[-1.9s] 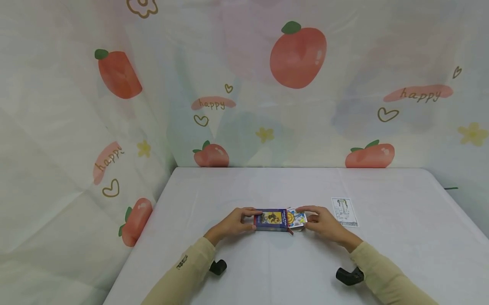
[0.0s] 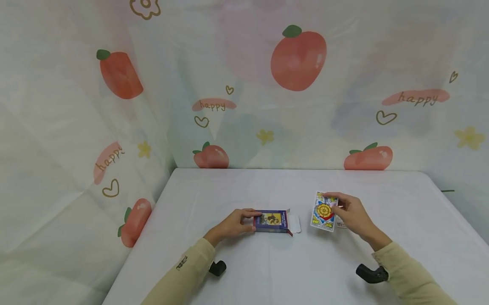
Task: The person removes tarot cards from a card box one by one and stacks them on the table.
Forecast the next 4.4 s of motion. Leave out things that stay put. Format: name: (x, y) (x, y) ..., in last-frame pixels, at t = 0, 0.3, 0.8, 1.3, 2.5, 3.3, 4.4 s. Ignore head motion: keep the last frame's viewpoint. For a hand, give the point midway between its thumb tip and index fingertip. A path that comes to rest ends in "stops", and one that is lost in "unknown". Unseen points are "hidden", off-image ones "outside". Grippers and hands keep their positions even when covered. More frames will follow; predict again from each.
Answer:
tarot card with a yellow and red wheel: (325, 211) (331, 210) (342, 208) (349, 207) (345, 210) stops
right hand: (335, 200) (341, 199) (352, 196) (356, 195) (351, 202) (349, 205) (348, 205)

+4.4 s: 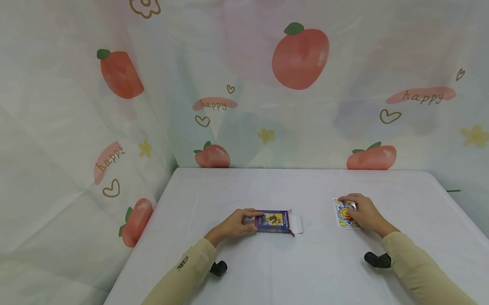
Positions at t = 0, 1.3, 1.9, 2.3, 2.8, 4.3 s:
right hand: (351, 206) (350, 207) (349, 201) (342, 201) (331, 206) (302, 218)

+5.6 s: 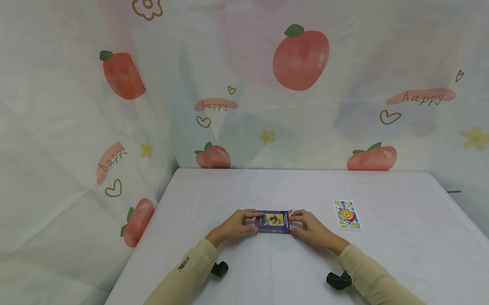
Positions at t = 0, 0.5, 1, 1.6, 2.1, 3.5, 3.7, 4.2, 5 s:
tarot card with a blue-gray knight: hidden hidden (291, 221) (294, 221) (296, 222) (313, 210) (317, 208) (328, 209) (348, 208)
right hand: (298, 224) (302, 225) (301, 227) (304, 225) (310, 223) (325, 206) (328, 204) (336, 198) (358, 198)

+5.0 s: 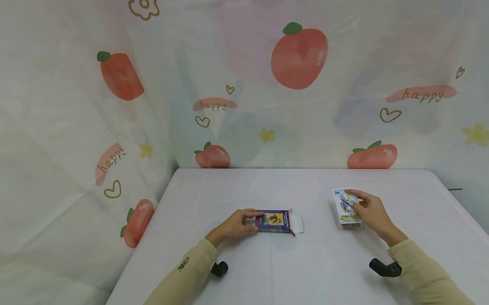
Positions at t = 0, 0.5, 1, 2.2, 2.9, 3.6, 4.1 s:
right hand: (358, 197) (361, 203) (359, 205) (357, 208) (355, 210) (356, 208) (351, 203)

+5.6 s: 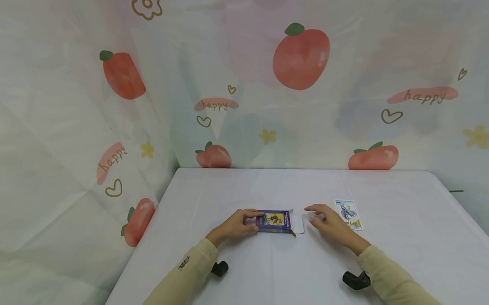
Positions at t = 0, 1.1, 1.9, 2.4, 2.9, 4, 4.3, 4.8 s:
tarot card with a red-robed figure: hidden hidden hidden (293, 222) (294, 221) (296, 219) (300, 218) (307, 217)
right hand: (316, 214) (303, 220) (299, 223) (303, 227) (305, 226) (314, 219) (314, 214) (320, 209)

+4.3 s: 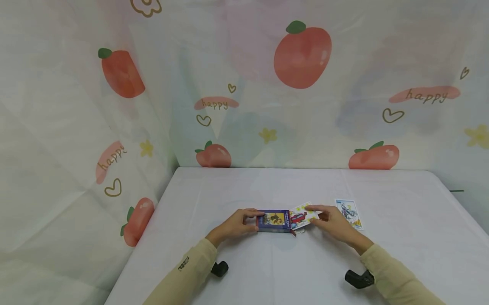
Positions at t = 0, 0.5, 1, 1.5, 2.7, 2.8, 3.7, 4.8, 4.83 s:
tarot card with a red-robed figure: (300, 218) (307, 217) (313, 215) (321, 213) (350, 206) (351, 206) (353, 208) (350, 213) (350, 213)
right hand: (315, 214) (321, 209) (325, 204) (331, 201) (358, 195) (360, 195) (363, 199) (358, 208) (358, 208)

